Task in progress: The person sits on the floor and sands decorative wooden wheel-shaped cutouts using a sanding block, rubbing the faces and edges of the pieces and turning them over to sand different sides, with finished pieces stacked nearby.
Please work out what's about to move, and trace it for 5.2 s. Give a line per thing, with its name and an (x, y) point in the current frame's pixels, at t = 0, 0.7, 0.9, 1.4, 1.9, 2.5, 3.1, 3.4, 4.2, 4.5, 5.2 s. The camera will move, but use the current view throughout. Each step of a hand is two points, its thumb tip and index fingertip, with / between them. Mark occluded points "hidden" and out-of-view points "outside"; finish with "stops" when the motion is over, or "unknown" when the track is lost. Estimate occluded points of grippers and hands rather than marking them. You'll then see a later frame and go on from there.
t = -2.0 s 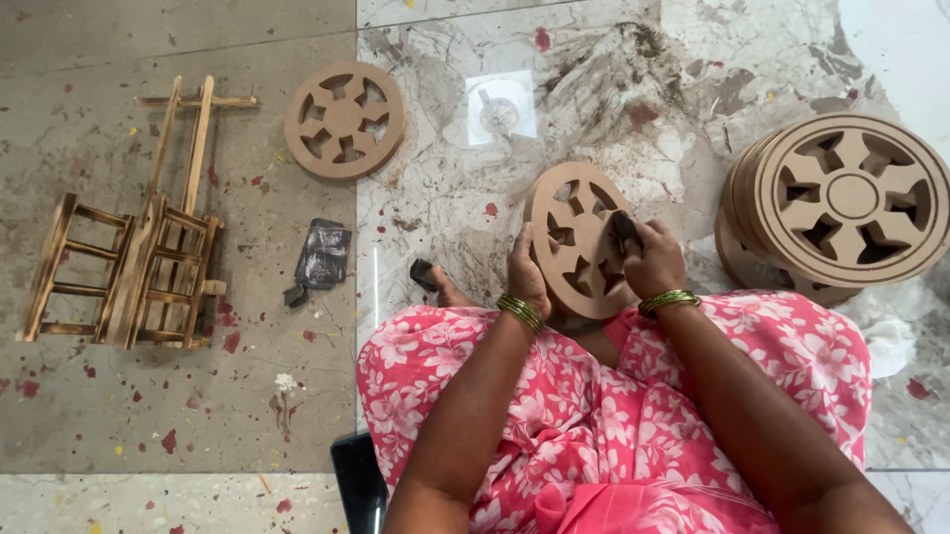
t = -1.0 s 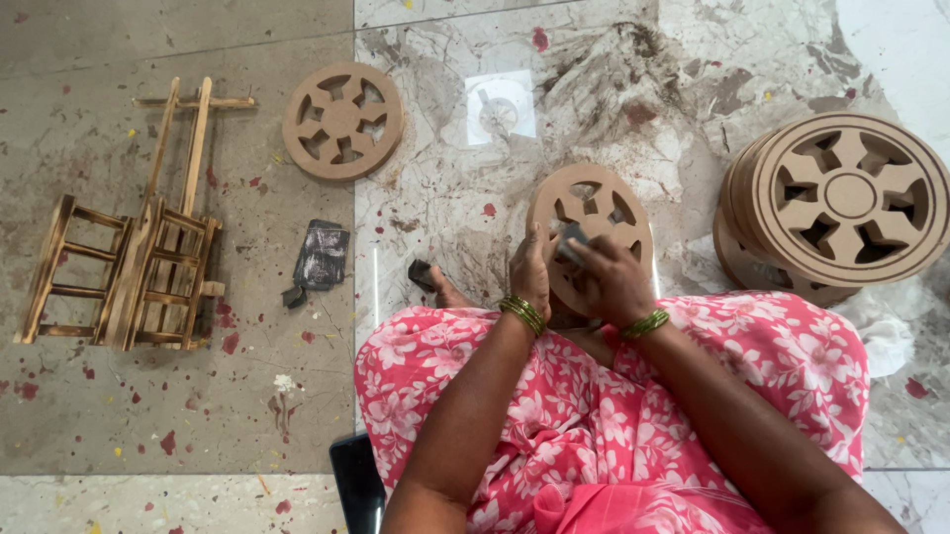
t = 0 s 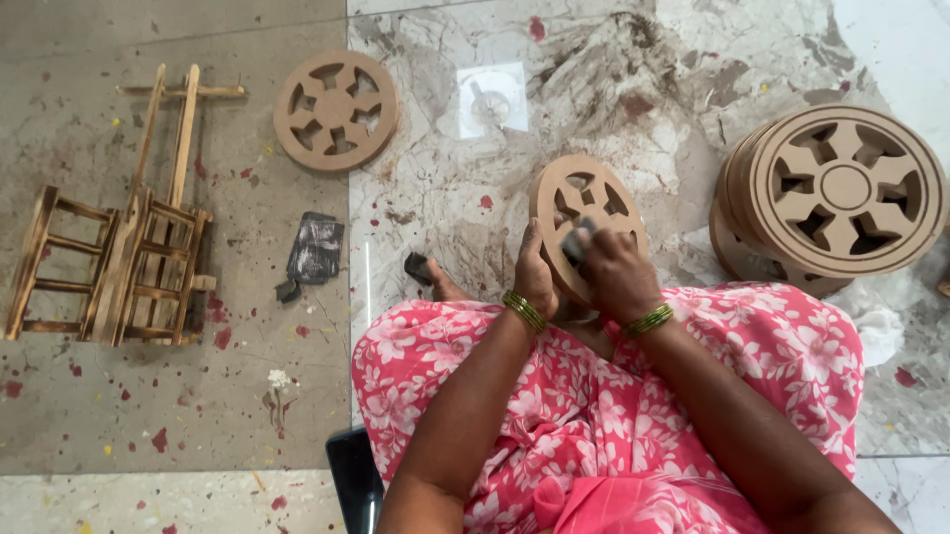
wooden wheel cutout: (589, 228) (593, 228) (591, 230) (574, 242) (579, 249) (599, 248) (602, 259) (610, 253) (617, 268) (622, 249) (563, 243)
dark folded sandpaper pad: (579, 240) (565, 247) (623, 231) (643, 188) (623, 179) (649, 175) (617, 197) (655, 185) hidden hidden (666, 220)
left hand: (530, 225)/(557, 221) (533, 219)/(563, 214) (551, 219)/(558, 211) (551, 213)/(542, 203) (562, 217)/(548, 193) (590, 237)/(583, 208) (593, 250)/(587, 222) (599, 252)/(594, 217) (606, 257)/(595, 250) (606, 255)/(593, 224) (526, 227)/(512, 215)
right hand: (587, 267)/(581, 231) (571, 275)/(563, 239) (620, 249)/(619, 223) (642, 191)/(653, 190) (613, 190)/(627, 182) (627, 156)/(639, 173) (600, 178)/(604, 180) (639, 162)/(638, 165) (588, 200)/(584, 197) (665, 174)/(648, 160) (686, 140)/(653, 159)

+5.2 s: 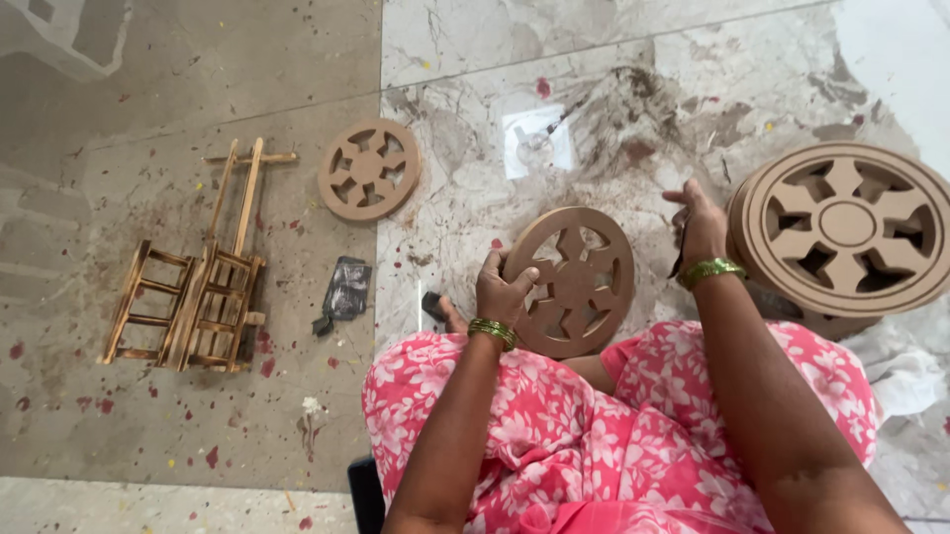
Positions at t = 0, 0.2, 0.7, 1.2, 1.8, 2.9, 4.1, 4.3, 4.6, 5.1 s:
wooden wheel cutout: (573, 282) (575, 282) (589, 283) (608, 282) (606, 287) (625, 284) (609, 293) (619, 287) (607, 293) (611, 291)
dark folded sandpaper pad: (680, 258) (649, 254) (670, 240) (619, 225) (604, 232) (666, 201) (608, 230) (645, 207) (657, 210) (676, 215)
left hand: (536, 267)/(524, 255) (532, 255)/(520, 259) (545, 254)/(547, 249) (586, 274)/(581, 256) (587, 282)/(581, 255) (592, 290)/(592, 263) (585, 288)/(585, 256) stops
right hand: (693, 181)/(664, 198) (709, 185)/(654, 201) (707, 186)/(667, 196) (610, 239)/(615, 207) (604, 241)/(596, 219) (655, 201)/(655, 178) (597, 256)/(579, 240) (629, 213)/(622, 204) (592, 256)/(571, 250) (598, 240)/(583, 235)

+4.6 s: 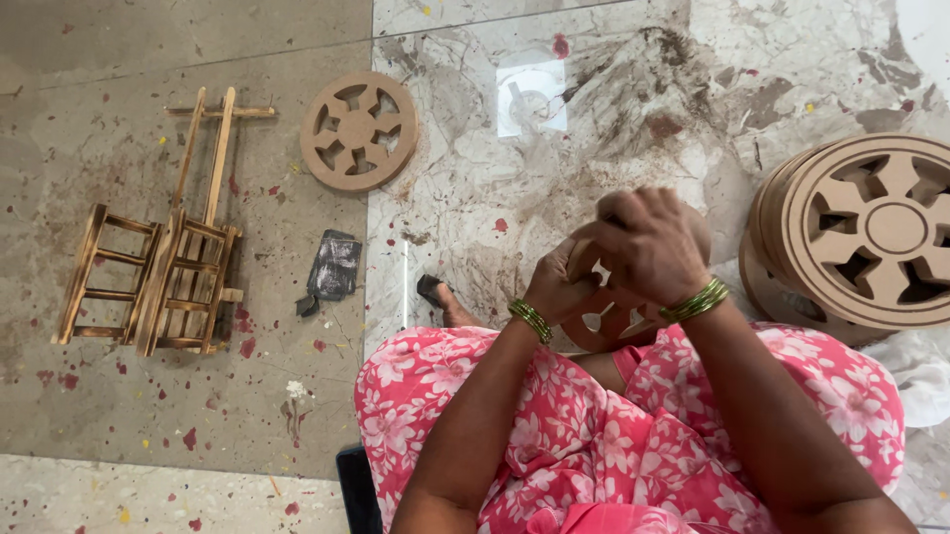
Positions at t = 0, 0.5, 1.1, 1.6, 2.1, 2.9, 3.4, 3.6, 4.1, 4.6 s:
wooden wheel cutout: (617, 283) (622, 281) (597, 244) (616, 263) (627, 274) (631, 275) stops
dark folded sandpaper pad: (682, 197) (700, 203) (720, 209) (692, 222) (695, 201) (696, 198) (716, 201) (717, 202) (698, 200) (666, 211)
left hand: (596, 276)/(598, 235) (599, 274)/(600, 239) (558, 236)/(543, 215) (584, 244)/(579, 233) (603, 261)/(595, 227) (604, 264)/(597, 231) (604, 266)/(597, 232) (606, 270)/(603, 237) stops
right hand: (606, 244)/(584, 237) (613, 227)/(598, 221) (749, 177)/(736, 164) (720, 184)/(706, 174) (685, 208)/(700, 173) (686, 205)/(694, 178) (702, 205)/(712, 176) (705, 200)/(712, 173) (685, 198)/(693, 172) (662, 209)/(666, 188)

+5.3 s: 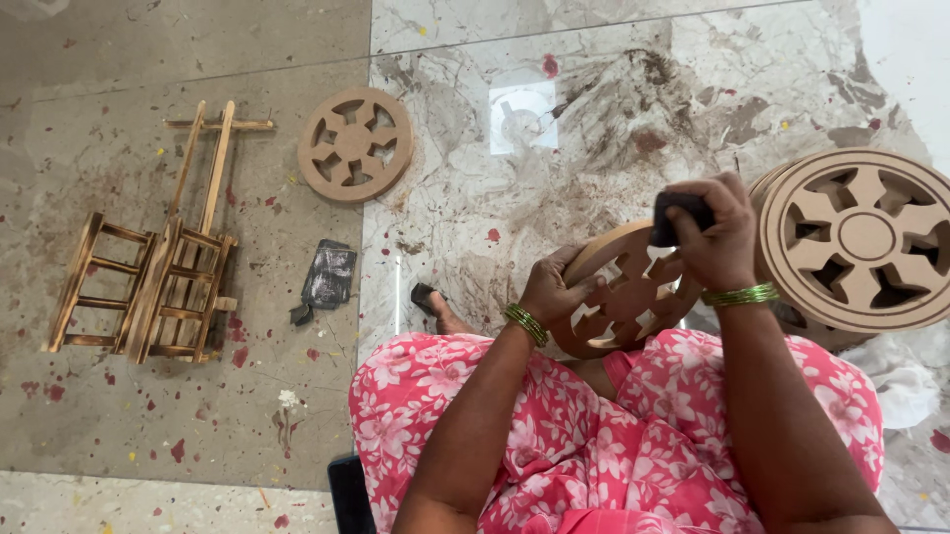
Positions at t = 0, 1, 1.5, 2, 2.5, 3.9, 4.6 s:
wooden wheel cutout: (626, 289) (584, 259) (583, 257) (575, 270) (593, 235) (626, 269) (626, 273)
dark folded sandpaper pad: (680, 217) (729, 195) (702, 218) (667, 210) (652, 171) (643, 201) (637, 218)
left hand: (602, 281)/(599, 247) (540, 242)/(528, 224) (547, 245)/(547, 243) (558, 250)/(557, 245) (556, 221)/(564, 221) (610, 259)/(599, 204) (615, 270)/(614, 229)
right hand: (670, 212)/(672, 191) (739, 186)/(769, 161) (727, 209)/(735, 181) (690, 195)/(678, 189) (673, 213)/(670, 162) (643, 211)/(642, 190) (639, 223)/(639, 202)

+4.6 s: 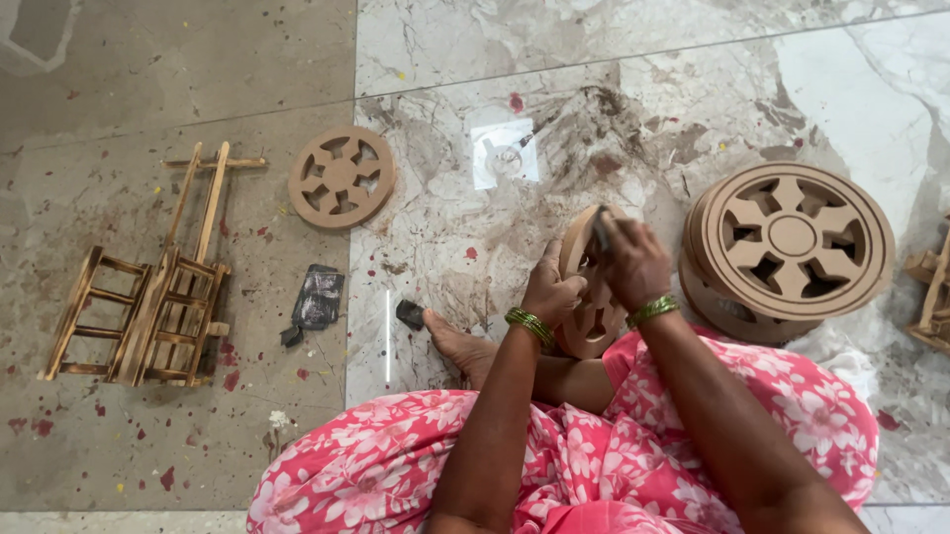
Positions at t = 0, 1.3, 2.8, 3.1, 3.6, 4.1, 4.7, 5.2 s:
dark folded sandpaper pad: (601, 233) (624, 223) (622, 223) (614, 228) (628, 225) (629, 226) (644, 244) (634, 233)
left hand: (583, 279)/(580, 243) (588, 280)/(573, 226) (579, 268)/(575, 252) (580, 268)/(574, 250) (584, 270)/(578, 253) (584, 273)/(576, 250) (582, 261)/(571, 245) (555, 261)/(546, 245)
right hand: (603, 237)/(601, 218) (612, 238)/(620, 209) (604, 232)/(620, 204) (614, 242)/(616, 209) (608, 237)/(632, 211) (631, 244)/(629, 209) (641, 250)/(637, 235) (639, 236)/(641, 219)

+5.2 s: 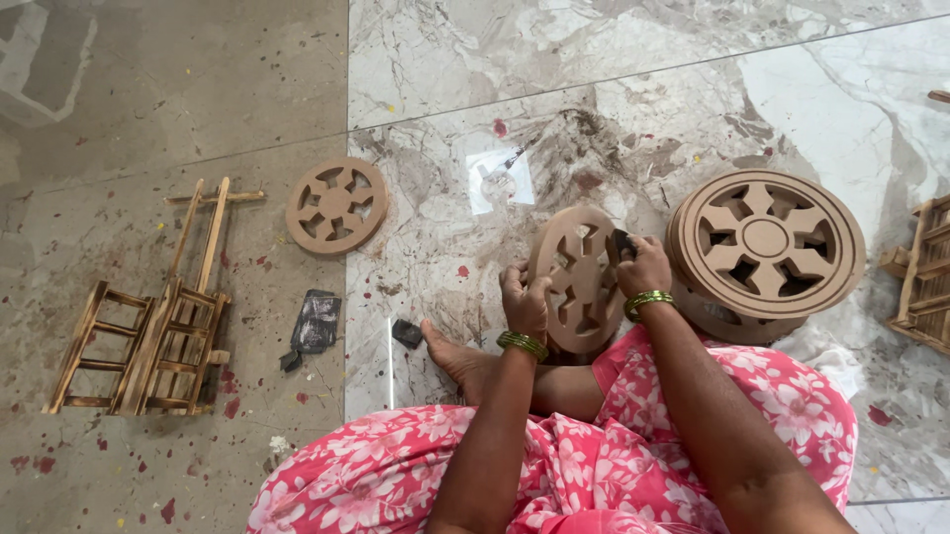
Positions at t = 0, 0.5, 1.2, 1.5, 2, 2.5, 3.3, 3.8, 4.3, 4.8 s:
dark folded sandpaper pad: (620, 245) (580, 243) (582, 240) (616, 237) (620, 234) (618, 236) (628, 237) (562, 256) stops
left hand: (545, 275)/(536, 260) (560, 276)/(556, 254) (571, 286)/(575, 272) (575, 286)/(574, 267) (575, 288)/(575, 264) (571, 289)/(570, 263) (554, 266)/(552, 263) (568, 275)/(559, 263) (576, 285)/(566, 271) (576, 287)/(569, 274)
right hand: (625, 248)/(626, 232) (579, 251)/(573, 233) (583, 250)/(579, 220) (612, 243)/(607, 219) (616, 239)/(615, 211) (611, 241)/(611, 213) (631, 238)/(633, 227) (563, 263)/(548, 237) (575, 262)/(559, 235) (574, 261)/(558, 237)

